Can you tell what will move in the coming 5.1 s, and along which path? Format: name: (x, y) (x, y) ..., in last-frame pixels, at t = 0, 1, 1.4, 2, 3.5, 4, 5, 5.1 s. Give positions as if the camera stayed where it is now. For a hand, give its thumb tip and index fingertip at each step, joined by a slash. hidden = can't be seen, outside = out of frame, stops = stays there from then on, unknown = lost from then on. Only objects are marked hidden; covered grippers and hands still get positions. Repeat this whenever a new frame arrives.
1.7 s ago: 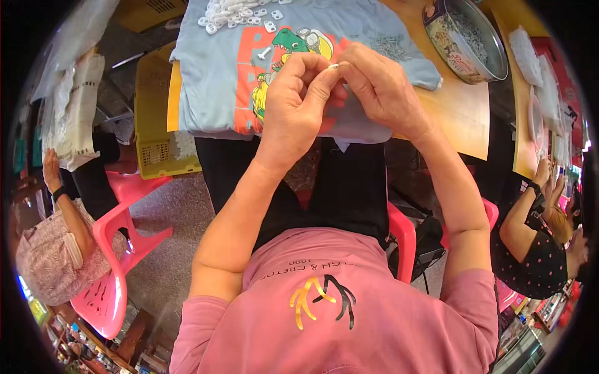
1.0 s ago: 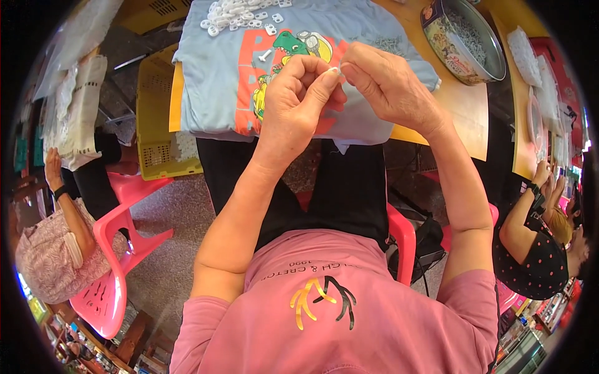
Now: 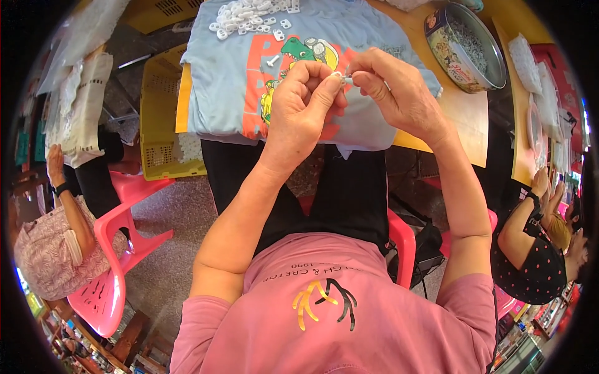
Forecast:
white plastic two-hole clip piece: (338, 75) (337, 75) (336, 73) (331, 75) stops
white plastic two-hole clip piece: hidden hidden hidden hidden (267, 8) (326, 22) (337, 79) (349, 72)
left hand: (337, 77)/(336, 80) (337, 81)/(333, 80) (338, 79)/(333, 79) (331, 77)/(328, 79) (331, 77)/(330, 81) (324, 74)/(324, 75) stops
right hand: (359, 74)/(358, 68) (351, 74)/(348, 72) (349, 76)/(346, 73) (347, 74)/(351, 71) (276, 6)/(276, 0) (335, 26)/(331, 19) (350, 84)/(342, 72) (354, 78)/(347, 67)

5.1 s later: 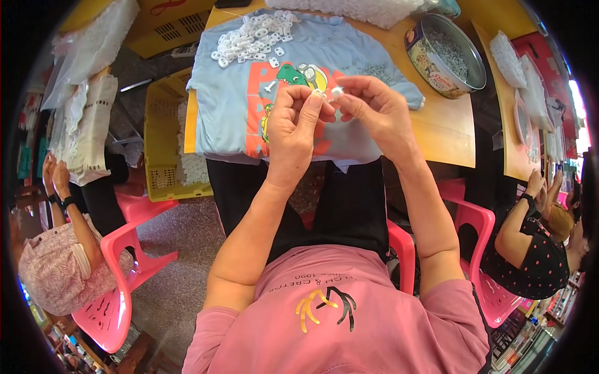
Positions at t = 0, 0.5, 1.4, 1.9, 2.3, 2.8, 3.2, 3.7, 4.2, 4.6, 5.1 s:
white plastic two-hole clip piece: (337, 92) (334, 85) (339, 75) (331, 80) (329, 80) (326, 82) (318, 86) (322, 88) (318, 86) (320, 93) (318, 96)
left hand: (315, 96)/(315, 95) (319, 97)/(319, 97) (321, 95)/(321, 97) (320, 95)/(319, 96) (320, 95)/(318, 97) (317, 95)/(317, 95) (315, 95)/(313, 96) (316, 96)/(316, 96) (312, 94)/(313, 95) (320, 105)/(309, 95) (322, 109)/(306, 97)
right hand: (341, 96)/(334, 86) (341, 87)/(333, 78) (346, 77)/(340, 68) (343, 81)/(334, 74) (340, 81)/(334, 74) (336, 86)/(333, 77) (327, 91)/(325, 81) (331, 90)/(329, 81) (326, 93)/(327, 84) (335, 87)/(325, 85) (334, 91)/(321, 88)

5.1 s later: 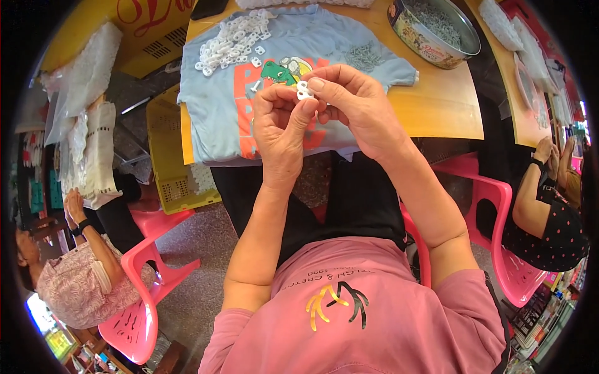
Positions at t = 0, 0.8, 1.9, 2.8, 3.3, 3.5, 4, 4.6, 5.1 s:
white plastic two-hole clip piece: (303, 94) (308, 99) (321, 105) (148, 133) hidden hidden hidden hidden hidden
white plastic two-hole clip piece: (302, 88) (307, 93) (320, 100) (147, 129) hidden hidden hidden hidden hidden
white plastic two-hole clip piece: (260, 50) (260, 50) (260, 50) (260, 50) (260, 50) (262, 51) (281, 45) (308, 84) (324, 91)
left hand: (309, 101)/(291, 91) (318, 108)/(301, 72) (329, 112)/(319, 81) (317, 97)/(311, 70) (316, 94)/(321, 76) (318, 96)/(322, 78) (304, 91)/(304, 81) (303, 89)/(301, 86) (320, 98)/(320, 95)
right hand: (316, 80)/(305, 79) (321, 85)/(306, 82) (331, 98)/(320, 95) (173, 69)/(166, 64) (273, 43)/(274, 37) (274, 45)/(275, 38) (290, 40)/(288, 41) (319, 91)/(313, 84) (334, 96)/(332, 90)

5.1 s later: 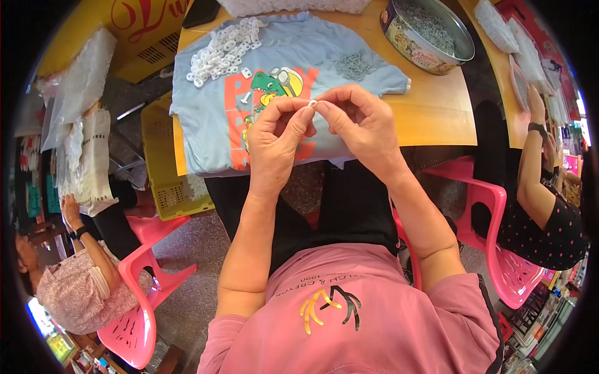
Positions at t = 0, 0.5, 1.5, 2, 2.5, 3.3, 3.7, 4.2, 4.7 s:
white plastic two-hole clip piece: (313, 104) (317, 108) (313, 103) (311, 103) (311, 104) (302, 102) (301, 100) stops
small metal wire spring: hidden hidden hidden (330, 60) (320, 101) (314, 101) (311, 101) (308, 97) (306, 96)
left hand: (309, 110)/(309, 106) (312, 114)/(310, 110) (308, 109)/(309, 105) (307, 108)/(308, 105) (309, 107)/(308, 105) (298, 105)/(299, 101) stops
right hand: (323, 107)/(321, 101) (344, 73)/(345, 66) (336, 64)/(339, 58) (337, 65)/(338, 57) (327, 98)/(319, 94) (316, 93)/(307, 86) (321, 95)/(311, 99) (317, 88)/(311, 97) (311, 87)/(307, 94)

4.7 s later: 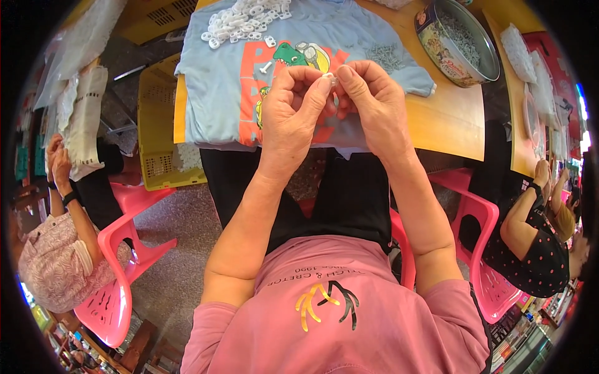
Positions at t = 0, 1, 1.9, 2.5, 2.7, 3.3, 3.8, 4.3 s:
white plastic two-hole clip piece: (329, 77) (325, 73) (327, 80) (320, 78) (314, 73) (321, 73) stops
left hand: (327, 81)/(323, 79) (322, 74)/(320, 77) (322, 81)/(328, 92) (316, 80)/(325, 90) (312, 78)/(323, 87) (317, 76)/(327, 85) (322, 79)/(328, 88) (324, 81)/(329, 88)
right hand: (343, 69)/(336, 75) (332, 65)/(334, 75) (337, 76)/(348, 77) (325, 73)/(333, 76) (321, 71)/(329, 74) (337, 68)/(340, 75) (334, 74)/(343, 81) (334, 75)/(343, 83)

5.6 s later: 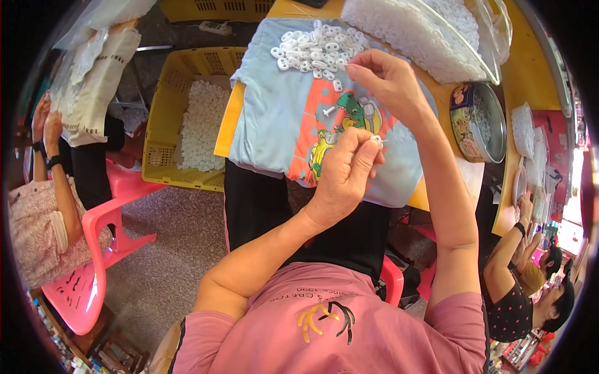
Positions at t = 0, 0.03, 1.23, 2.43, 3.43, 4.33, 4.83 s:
white plastic two-hole clip piece: (346, 65) (347, 66) (387, 101) (389, 132) (380, 132) (382, 129) (379, 139)
left hand: (377, 145)/(378, 150) (375, 144)/(377, 149) (369, 140)/(374, 145) (371, 140)/(375, 144) (374, 141)/(374, 145) (379, 144)/(378, 147) (378, 156)/(369, 134)
right hand: (352, 69)/(354, 71) (355, 70)/(357, 72) (397, 101)/(386, 95) (398, 138)/(386, 122) (385, 142)/(384, 123) (392, 136)/(381, 122) (394, 143)/(377, 128)

